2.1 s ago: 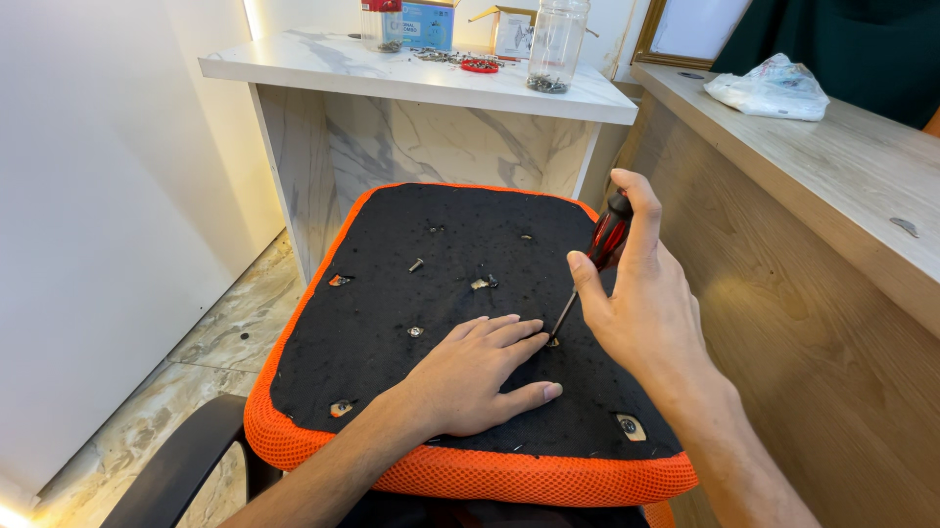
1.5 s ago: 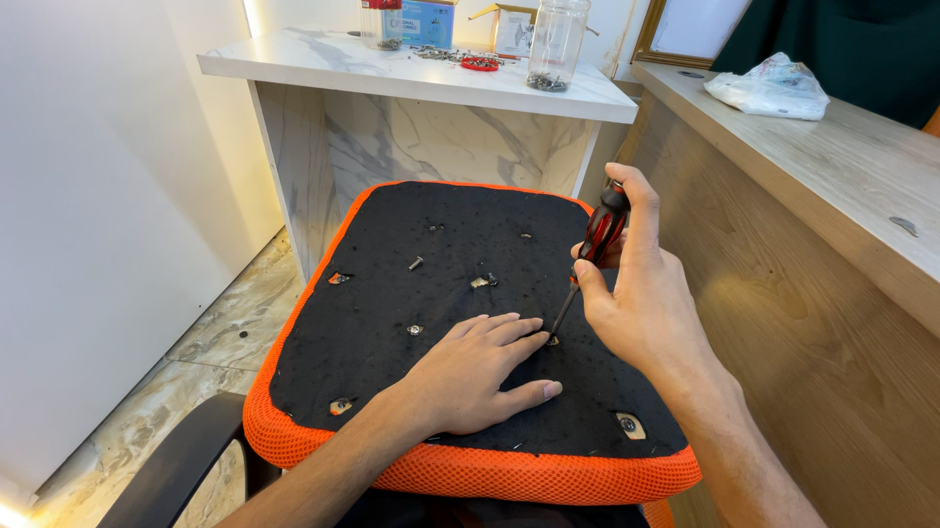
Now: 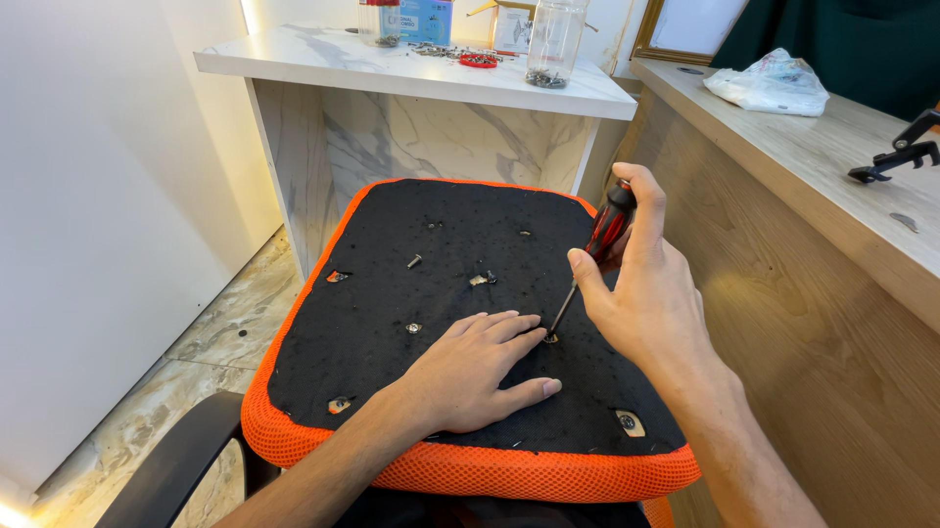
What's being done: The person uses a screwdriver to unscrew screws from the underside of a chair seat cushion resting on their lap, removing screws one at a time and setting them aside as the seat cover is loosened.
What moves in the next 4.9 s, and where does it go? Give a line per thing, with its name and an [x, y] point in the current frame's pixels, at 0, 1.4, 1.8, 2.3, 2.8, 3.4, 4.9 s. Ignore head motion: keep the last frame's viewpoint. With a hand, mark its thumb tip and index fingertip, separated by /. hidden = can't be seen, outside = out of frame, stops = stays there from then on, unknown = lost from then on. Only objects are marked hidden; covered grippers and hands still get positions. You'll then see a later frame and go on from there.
red and black screwdriver: [601, 238] [598, 236] [599, 238] [604, 237] [590, 241] [577, 238] [606, 239]
left hand: [551, 388]/[537, 333] [551, 389]/[537, 333] [551, 389]/[537, 333] [549, 378]/[517, 310] [549, 378]/[523, 322] [548, 379]/[537, 335] [547, 381]/[539, 336]
right hand: [579, 259]/[631, 171] [581, 265]/[623, 166] [578, 265]/[623, 173] [575, 263]/[631, 177] [562, 258]/[609, 174] [559, 257]/[597, 168] [585, 266]/[635, 176]

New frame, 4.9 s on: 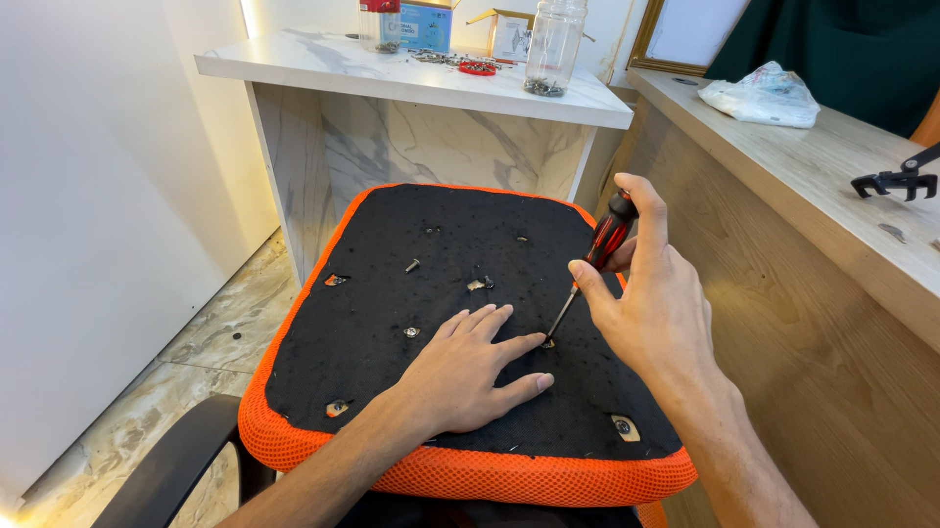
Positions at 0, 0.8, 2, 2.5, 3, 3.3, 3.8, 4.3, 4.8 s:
red and black screwdriver: [604, 245] [600, 245] [583, 244] [589, 241] [599, 243] [600, 244] [604, 245] [594, 245] [593, 243]
left hand: [544, 385]/[536, 341] [546, 385]/[536, 341] [546, 384]/[537, 340] [545, 385]/[537, 340] [546, 385]/[536, 341] [546, 385]/[535, 341] [545, 384]/[516, 329] [545, 385]/[513, 328] [545, 385]/[521, 332]
right hand: [583, 271]/[631, 184] [576, 272]/[626, 183] [567, 274]/[606, 174] [574, 273]/[612, 175] [576, 266]/[625, 181] [575, 271]/[617, 179] [576, 270]/[627, 186] [568, 268]/[616, 177] [569, 256]/[612, 172]

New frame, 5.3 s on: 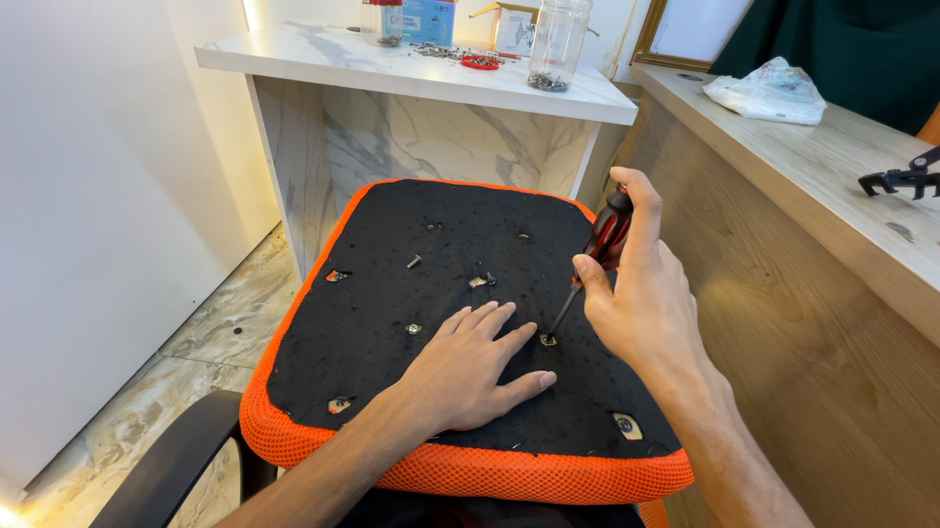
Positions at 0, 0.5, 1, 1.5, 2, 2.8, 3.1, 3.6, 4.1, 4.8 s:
red and black screwdriver: [602, 241] [621, 246] [664, 291] [668, 312] [662, 309] [656, 307] [656, 309] [664, 292] [586, 290] [476, 230]
left hand: [547, 382]/[525, 330] [547, 383]/[536, 338] [539, 379]/[539, 338] [542, 378]/[539, 338] [541, 377]/[534, 336] [454, 313]/[416, 267] [408, 296]/[366, 259] [389, 292]/[347, 255] [402, 329]/[356, 268] [424, 320]/[436, 311]
right hand: [579, 260]/[623, 172] [595, 265]/[649, 179] [649, 290]/[718, 242] [661, 306]/[716, 287] [651, 300]/[706, 284] [650, 308]/[708, 285] [651, 310]/[710, 286] [648, 300]/[734, 263] [571, 293]/[652, 256] [454, 246]/[512, 194]

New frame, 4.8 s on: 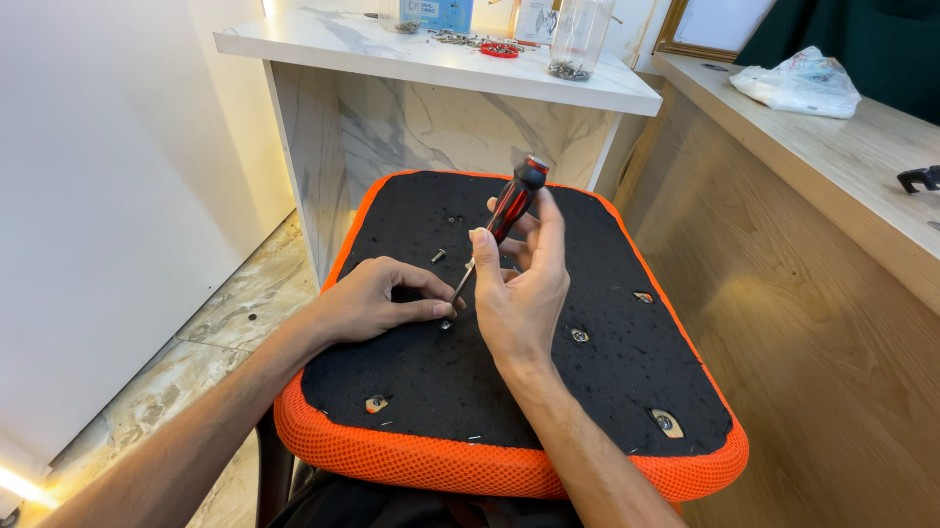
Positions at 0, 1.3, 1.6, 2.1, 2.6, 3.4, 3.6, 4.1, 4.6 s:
red and black screwdriver: [502, 220] [507, 235] [506, 234] [513, 235] [465, 211] [478, 213] [501, 218] [493, 216] [486, 217]
left hand: [445, 311]/[456, 302] [440, 326]/[446, 313] [442, 326]/[448, 314] [439, 332]/[450, 314] [448, 319]/[440, 313] [431, 275]/[436, 267] [434, 281]/[432, 274] [436, 293]/[435, 281] [436, 294]/[435, 281]
right hand: [479, 236]/[540, 183] [487, 249]/[539, 197] [485, 254]/[532, 198] [490, 255]/[539, 200] [480, 223]/[435, 227] [465, 226]/[450, 231] [485, 230]/[463, 227] [488, 231]/[458, 230] [487, 234]/[450, 228]

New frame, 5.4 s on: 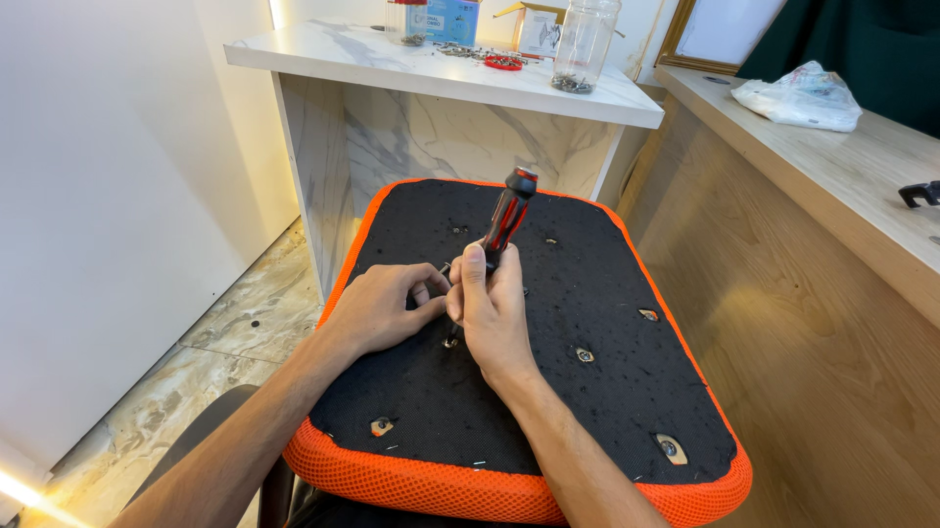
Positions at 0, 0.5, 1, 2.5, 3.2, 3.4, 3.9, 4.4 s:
red and black screwdriver: [501, 233] [505, 237] [507, 233] [509, 235] [481, 230] [486, 231] [482, 230] [468, 224]
left hand: [441, 306]/[440, 293] [442, 305]/[437, 295] [442, 304]/[440, 294] [442, 304]/[443, 294] [437, 307]/[438, 297] [439, 307]/[434, 298] [444, 342]/[453, 335] [459, 339]/[446, 336]
right hand: [474, 246]/[466, 253] [483, 244]/[467, 257] [496, 243]/[464, 250] [496, 243]/[465, 245] [480, 253]/[448, 241] [470, 253]/[459, 251] [464, 253]/[460, 246] [464, 255]/[451, 244]

